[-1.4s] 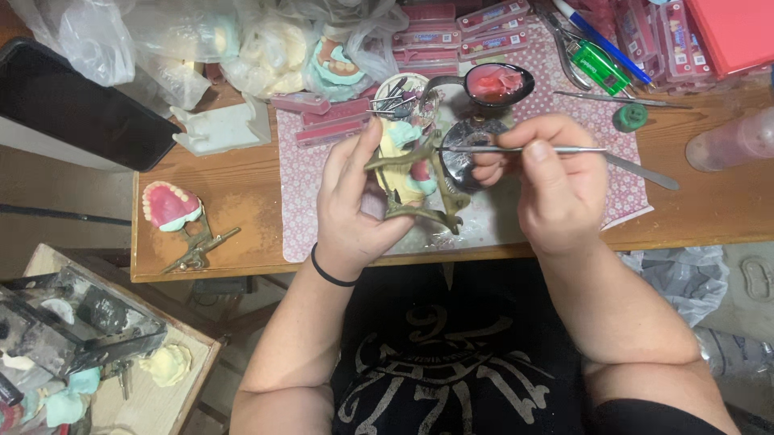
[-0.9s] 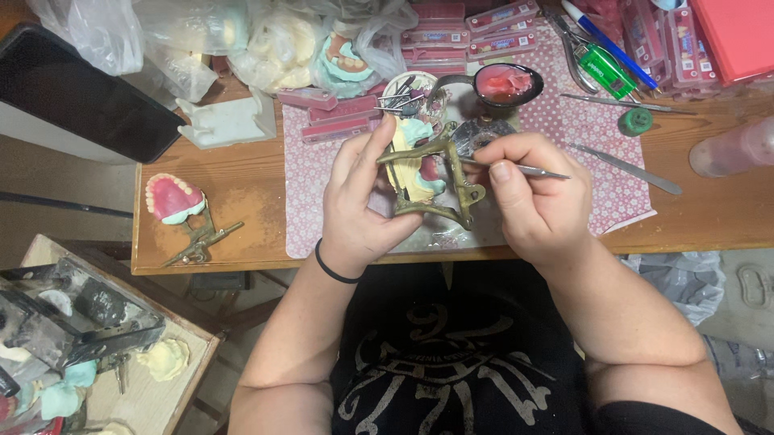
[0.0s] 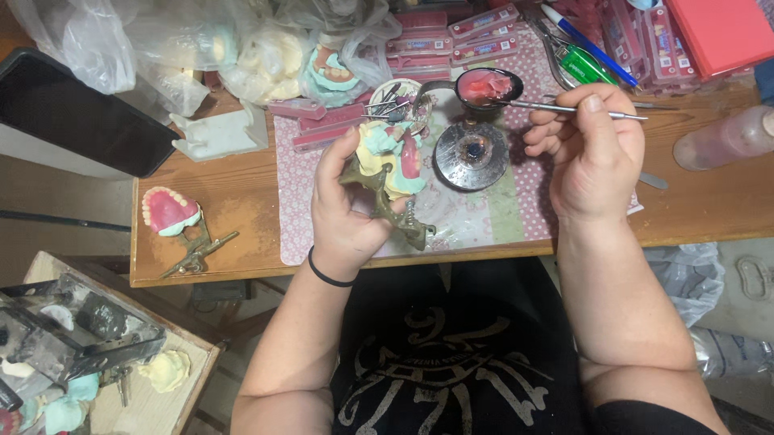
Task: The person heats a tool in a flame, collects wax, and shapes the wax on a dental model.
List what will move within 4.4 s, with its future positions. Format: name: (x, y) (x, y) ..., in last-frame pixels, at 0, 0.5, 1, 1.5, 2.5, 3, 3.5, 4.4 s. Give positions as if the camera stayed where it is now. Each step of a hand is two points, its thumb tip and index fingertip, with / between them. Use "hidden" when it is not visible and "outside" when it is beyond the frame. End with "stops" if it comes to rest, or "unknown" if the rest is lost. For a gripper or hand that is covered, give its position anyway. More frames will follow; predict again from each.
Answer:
thin metal wax spatula: (564, 110) (476, 167) (573, 136) (567, 112) (570, 150) (568, 120) (478, 190) (483, 200)
left hand: (406, 198)/(349, 137) (407, 199)/(357, 143) (408, 194)/(356, 141) (405, 191)/(352, 138) (405, 185)/(358, 137) (404, 184)/(359, 137) (381, 190)/(364, 136) (377, 197)/(371, 137)
right hand: (588, 95)/(567, 101) (478, 165)/(459, 162) (579, 118)/(554, 123) (592, 100)/(571, 101) (559, 133)/(547, 136) (586, 110)/(565, 110) (480, 190)/(466, 190) (481, 200)/(472, 199)

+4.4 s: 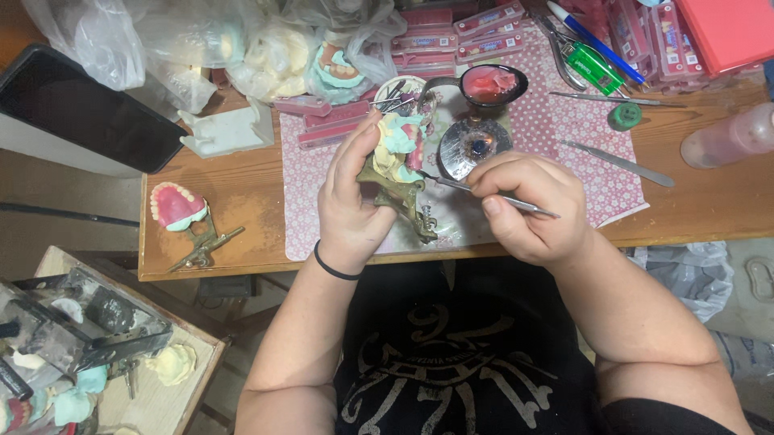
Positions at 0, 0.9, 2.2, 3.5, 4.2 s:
thin metal wax spatula: (487, 195) (511, 182) (581, 110) (493, 201) (525, 184)
left hand: (382, 192)/(376, 132) (404, 187)/(368, 124) (410, 190)/(369, 139) (404, 187)/(369, 128) (402, 196)/(351, 126)
right hand: (484, 194)/(476, 193) (527, 178)/(503, 180) (600, 101)/(583, 99) (501, 203)/(484, 200) (520, 186)/(487, 174)

